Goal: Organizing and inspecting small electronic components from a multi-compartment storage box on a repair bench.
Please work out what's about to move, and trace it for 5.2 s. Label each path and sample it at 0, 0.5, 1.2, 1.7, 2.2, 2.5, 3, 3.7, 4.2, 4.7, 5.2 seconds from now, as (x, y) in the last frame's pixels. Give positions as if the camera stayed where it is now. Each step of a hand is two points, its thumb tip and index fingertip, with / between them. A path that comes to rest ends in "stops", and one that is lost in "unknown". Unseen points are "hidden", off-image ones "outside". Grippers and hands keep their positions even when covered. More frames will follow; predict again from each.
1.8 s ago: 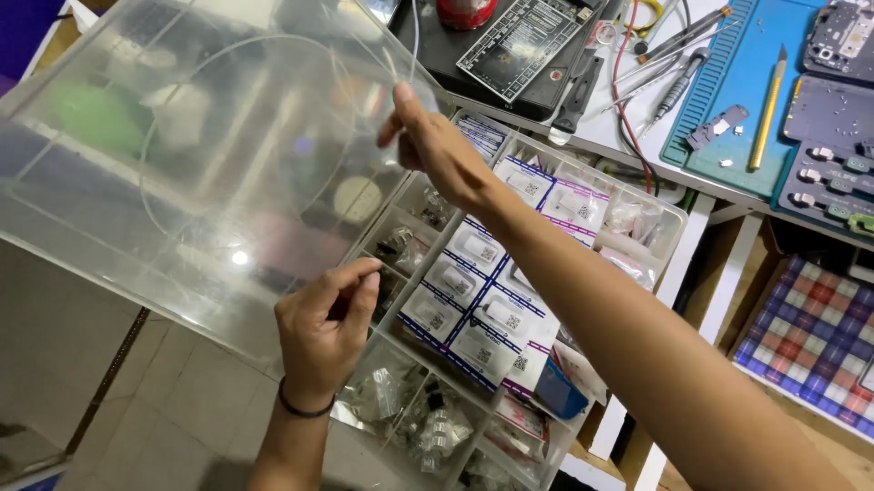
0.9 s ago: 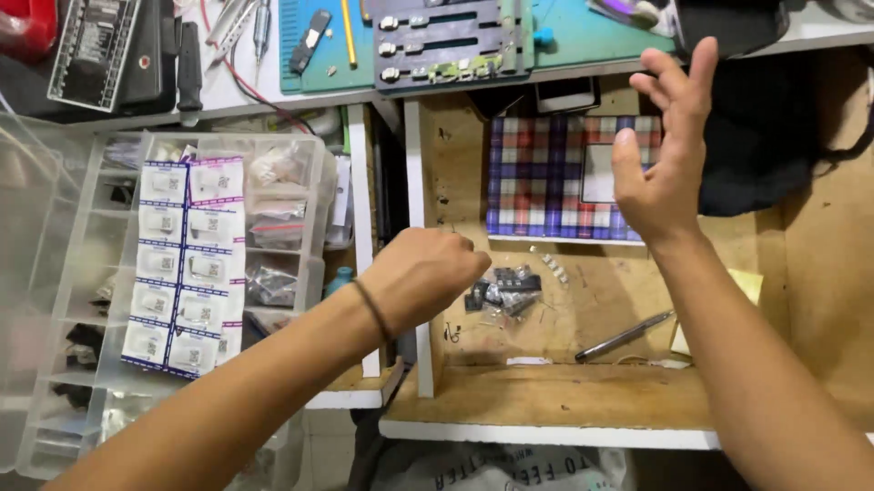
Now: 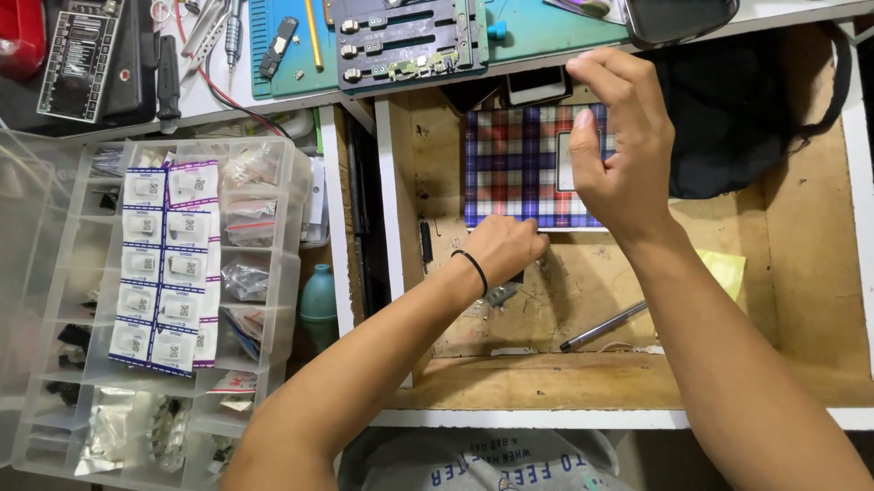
strip of small silver connectors: (542, 215) (555, 142) (634, 105) (607, 126) (604, 127) (579, 144) hidden hidden hidden hidden hidden
left hand: (508, 243)/(517, 253) (538, 182)/(533, 166) (500, 238)/(491, 257) (488, 244)/(495, 259) (486, 247)/(501, 268) (522, 205)/(534, 201) (563, 161)/(569, 148) (76, 239)/(91, 222) (80, 244)/(98, 229) (485, 352)/(536, 309) (489, 300)/(507, 296)
right hand: (585, 112)/(569, 68) (521, 144)/(504, 119) (676, 60)/(597, 64) (662, 71)/(580, 72) (665, 71)/(575, 72) (629, 89)/(549, 93) (569, 127)/(535, 120) (567, 105)/(521, 89) (596, 92)/(525, 91) (635, 84)/(562, 86) (644, 81)/(561, 86)

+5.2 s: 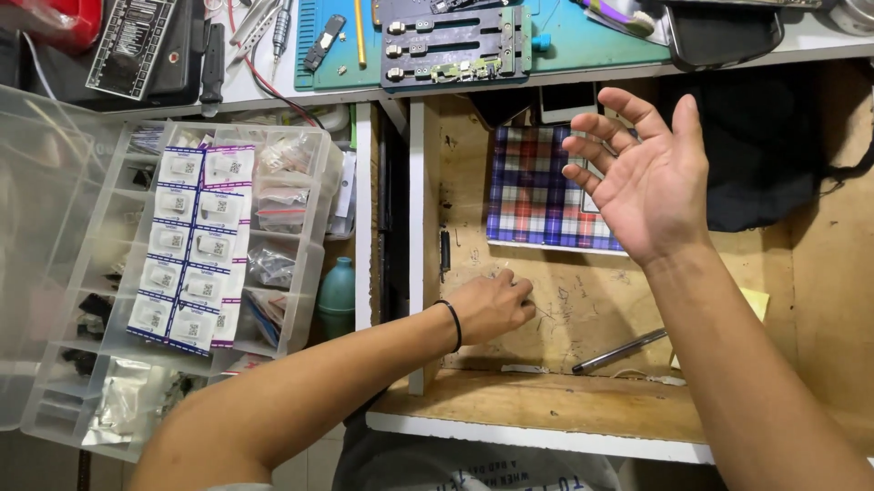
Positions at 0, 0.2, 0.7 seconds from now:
bunch of black component tape strips: (521, 284) (526, 279) (539, 264)
left hand: (502, 309)/(520, 307) (513, 312)/(517, 305) (534, 279)/(562, 271)

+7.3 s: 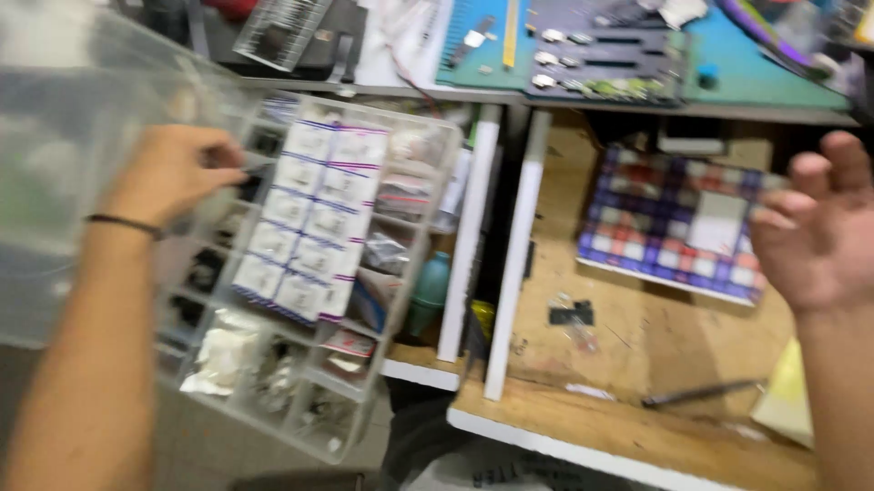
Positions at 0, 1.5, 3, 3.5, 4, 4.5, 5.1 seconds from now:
small clear zip bag of parts: (579, 329) (669, 208) (724, 196) (716, 201) (692, 205) hidden hidden
left hand: (240, 179)/(237, 170) (660, 225)/(668, 191) (565, 304)/(578, 309) (566, 316)/(571, 325) (568, 312)/(570, 319) (672, 217)/(689, 213) (693, 226)/(688, 231)
right hand: (858, 179)/(841, 144) (709, 188)/(614, 203) (743, 170)/(703, 186) (731, 174)/(693, 189) (705, 185)/(673, 180) (705, 184)/(679, 185) (711, 188)/(673, 194)

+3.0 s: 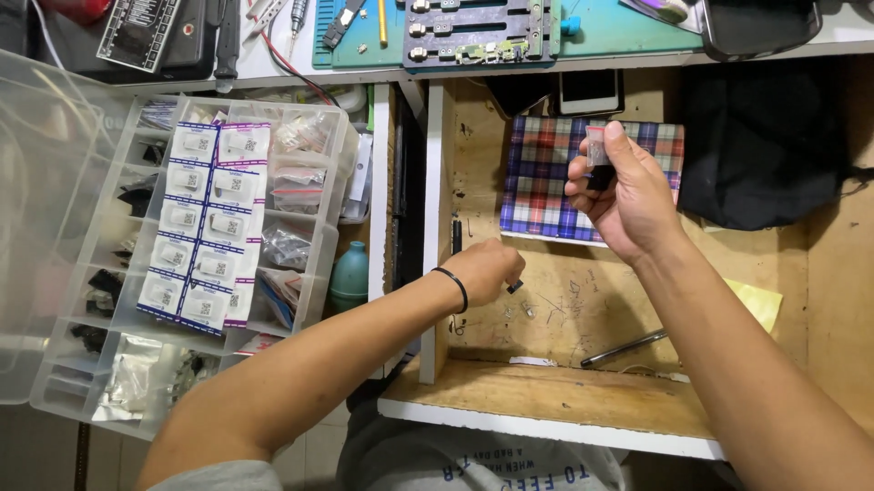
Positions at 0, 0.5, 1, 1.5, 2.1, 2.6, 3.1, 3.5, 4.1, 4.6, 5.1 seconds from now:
small clear zip bag of parts: (598, 151) (594, 158) (575, 165) hidden hidden (629, 148) (622, 151) stops
left hand: (491, 280)/(505, 284) (496, 292)/(501, 300) (496, 287)/(499, 294) (563, 179)/(575, 173) (584, 185)/(578, 191) (519, 276)/(527, 288) (515, 278)/(521, 289) (506, 307)/(509, 315) (512, 290)/(513, 296) (524, 302)/(527, 310) (525, 297)/(526, 305)
right hand: (618, 124)/(588, 145) (609, 130)/(581, 149) (589, 144)/(564, 144) (587, 143)/(563, 147) (601, 147)/(568, 157) (644, 126)/(609, 126) (641, 126)/(606, 128) stops

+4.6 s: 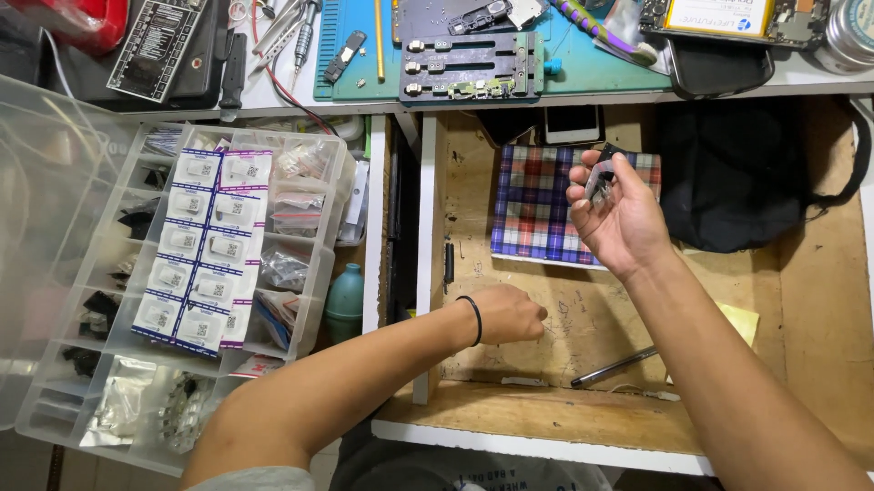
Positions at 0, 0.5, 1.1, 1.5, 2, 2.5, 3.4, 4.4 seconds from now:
small clear zip bag of parts: (599, 179) (599, 178) (599, 177) (602, 181) (606, 186) (610, 191) (565, 221) hidden
left hand: (514, 322)/(517, 330) (515, 317)/(516, 324) (511, 319)/(516, 322) (571, 225)/(576, 223) (565, 205)/(567, 210) (487, 269)/(493, 278) (252, 164)/(246, 187) (58, 257)/(68, 248)
right hand: (615, 155)/(585, 157) (614, 156)/(585, 158) (616, 153)/(585, 154) (593, 160)/(558, 164) (572, 172)/(549, 188) (615, 152)/(584, 165) (558, 174)/(541, 204) (49, 208)/(81, 220)

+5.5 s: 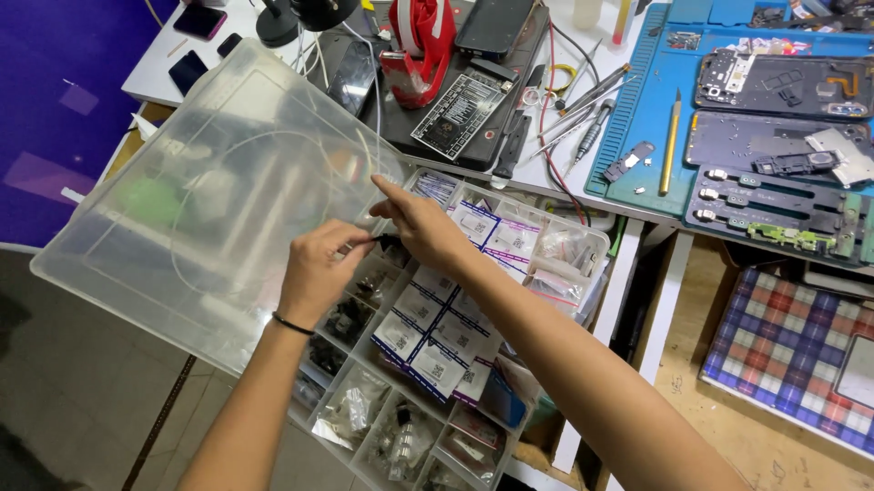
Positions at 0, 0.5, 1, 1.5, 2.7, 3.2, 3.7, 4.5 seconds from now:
small clear zip bag of parts: hidden hidden hidden hidden hidden (499, 285) (761, 301) (785, 344)
left hand: (374, 244)/(374, 238) (365, 258)/(369, 264) (384, 240)/(387, 235) (353, 267)/(370, 271) (369, 284)/(374, 285) (496, 282)/(507, 278) (770, 319)/(767, 330) (768, 326)/(792, 325)
right hand: (388, 210)/(374, 175) (355, 227)/(353, 207) (492, 185)/(471, 117) outside/(838, 252) (809, 299)/(796, 276) (728, 316)/(683, 286) (814, 308)/(769, 261) (812, 311)/(769, 269)

